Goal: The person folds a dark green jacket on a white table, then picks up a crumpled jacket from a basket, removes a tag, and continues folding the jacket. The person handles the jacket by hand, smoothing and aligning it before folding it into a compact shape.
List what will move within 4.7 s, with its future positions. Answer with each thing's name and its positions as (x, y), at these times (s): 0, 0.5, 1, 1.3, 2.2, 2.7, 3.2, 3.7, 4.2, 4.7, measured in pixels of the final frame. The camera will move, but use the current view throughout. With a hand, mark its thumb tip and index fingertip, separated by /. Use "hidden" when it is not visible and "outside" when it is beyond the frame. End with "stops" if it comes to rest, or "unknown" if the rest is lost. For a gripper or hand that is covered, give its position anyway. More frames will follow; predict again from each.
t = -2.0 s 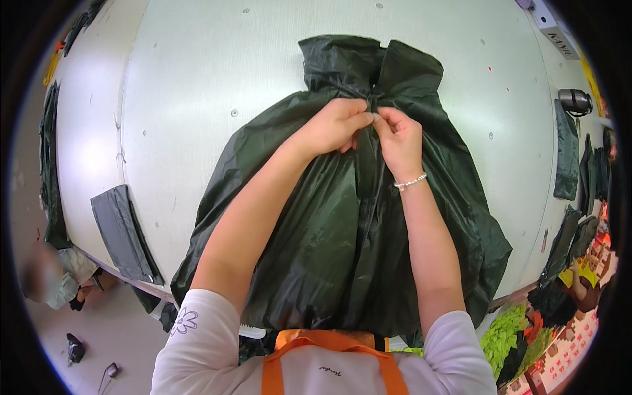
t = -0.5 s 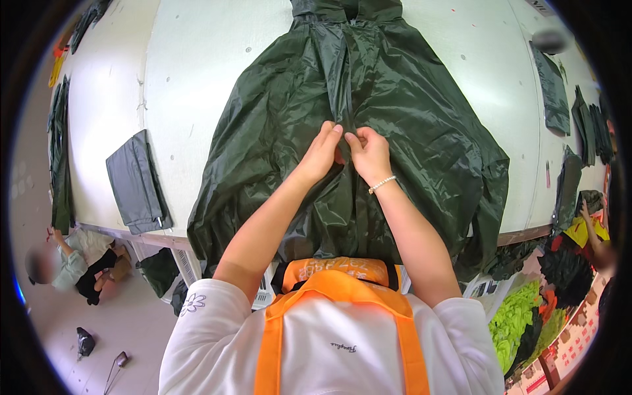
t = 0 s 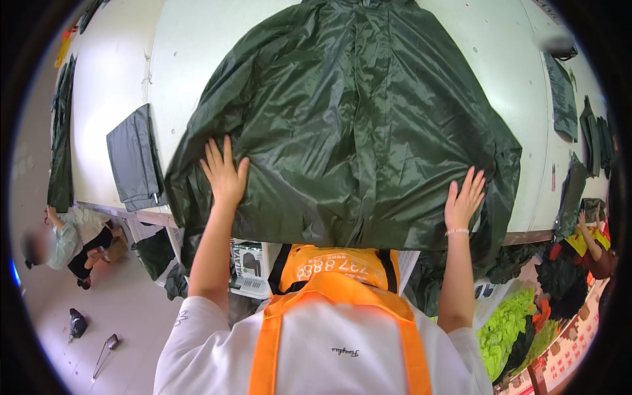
dark green rain jacket: (354, 123) (366, 107) (370, 104) (361, 112) (355, 117) (373, 146) (380, 179) (378, 175) (376, 167) (407, 148)
left hand: (247, 160)/(227, 137) (326, 124)/(310, 120) (365, 148)/(350, 149) (363, 145)/(354, 153) (357, 126)/(353, 118) (364, 254)/(365, 256) (369, 256)/(364, 252) (374, 253)/(373, 254) (374, 255)/(373, 252) (370, 265)/(370, 260)
right hand: (456, 180)/(473, 166) (406, 139)/(423, 124) (379, 158)/(380, 154) (365, 158)/(373, 153) (367, 136)/(372, 133) (393, 240)/(396, 234) (402, 260)/(401, 254) (383, 260)/(383, 254) (393, 240)/(389, 238) (548, 167)/(553, 163)

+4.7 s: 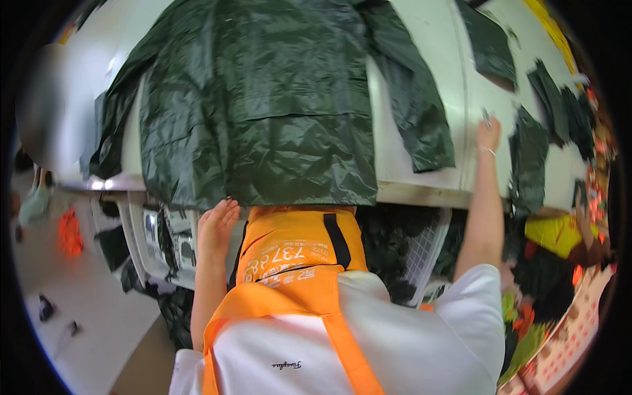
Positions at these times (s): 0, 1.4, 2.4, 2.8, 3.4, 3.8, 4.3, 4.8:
dark green rain jacket: (252, 84) (200, 112) (243, 81) (231, 89) (218, 102) (225, 99) (245, 80) (253, 73)
pink thread snips: (487, 119) (234, 205) (447, 134) (481, 125) stops
left hand: (224, 201)/(230, 200) (225, 202)/(232, 202) (236, 190)/(235, 188) (237, 185)/(238, 188) (238, 192)/(241, 195) (234, 186)/(239, 192) (236, 189)/(241, 189) (202, 210)/(193, 216)
right hand: (484, 120)/(490, 116) (235, 202)/(239, 194) (479, 112)/(489, 109) (255, 188)/(259, 174) (245, 196)/(246, 184) (243, 200)/(238, 193) (243, 204)/(238, 193) (416, 60)/(432, 53)

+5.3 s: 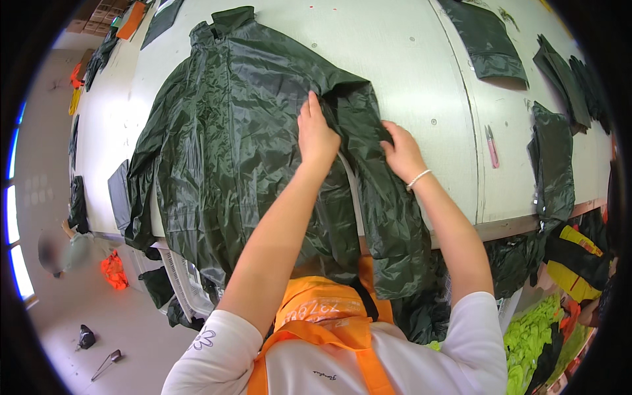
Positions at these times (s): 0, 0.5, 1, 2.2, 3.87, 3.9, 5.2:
dark green rain jacket: (247, 153) (231, 163) (233, 144) (242, 151) stops
pink thread snips: (492, 147) (492, 147) (492, 148) (321, 154) (323, 160) (320, 158) (343, 154)
left hand: (322, 129)/(310, 98) (281, 163)/(293, 159) (296, 149)/(301, 155) (298, 154)/(306, 148) (306, 139)/(305, 139) (306, 139)/(305, 139) (307, 153)/(308, 149)
right hand: (386, 141)/(384, 122) (399, 106)/(396, 99) (489, 153)/(499, 141) (320, 158)/(324, 152) (318, 167)/(330, 162) (316, 165)/(328, 161) (330, 150)/(335, 151)

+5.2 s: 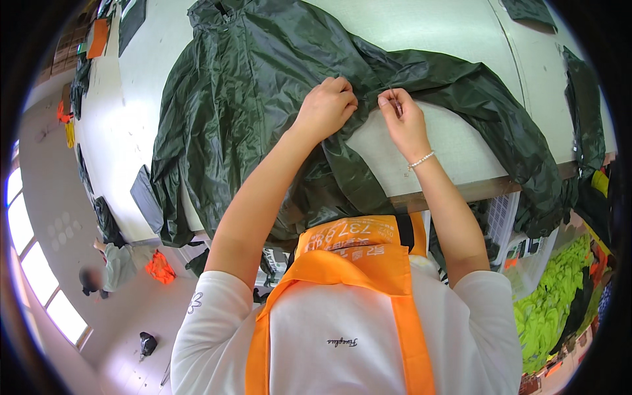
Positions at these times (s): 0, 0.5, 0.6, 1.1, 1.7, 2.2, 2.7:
pink thread snips: (395, 104) (371, 110) (366, 108) (426, 91) (544, 58) stops
left hand: (352, 107)/(351, 102) (349, 100)/(346, 96) (349, 100)/(347, 94) (278, 134)/(278, 131) (279, 277)/(270, 281) (314, 193)/(291, 176) (361, 117)/(312, 100)
right hand: (379, 100)/(383, 100) (366, 117)/(379, 111) (364, 114)/(378, 111) (433, 95)/(438, 87) (486, 20)/(488, 7) (387, 71)/(392, 43) (402, 172)/(408, 165)

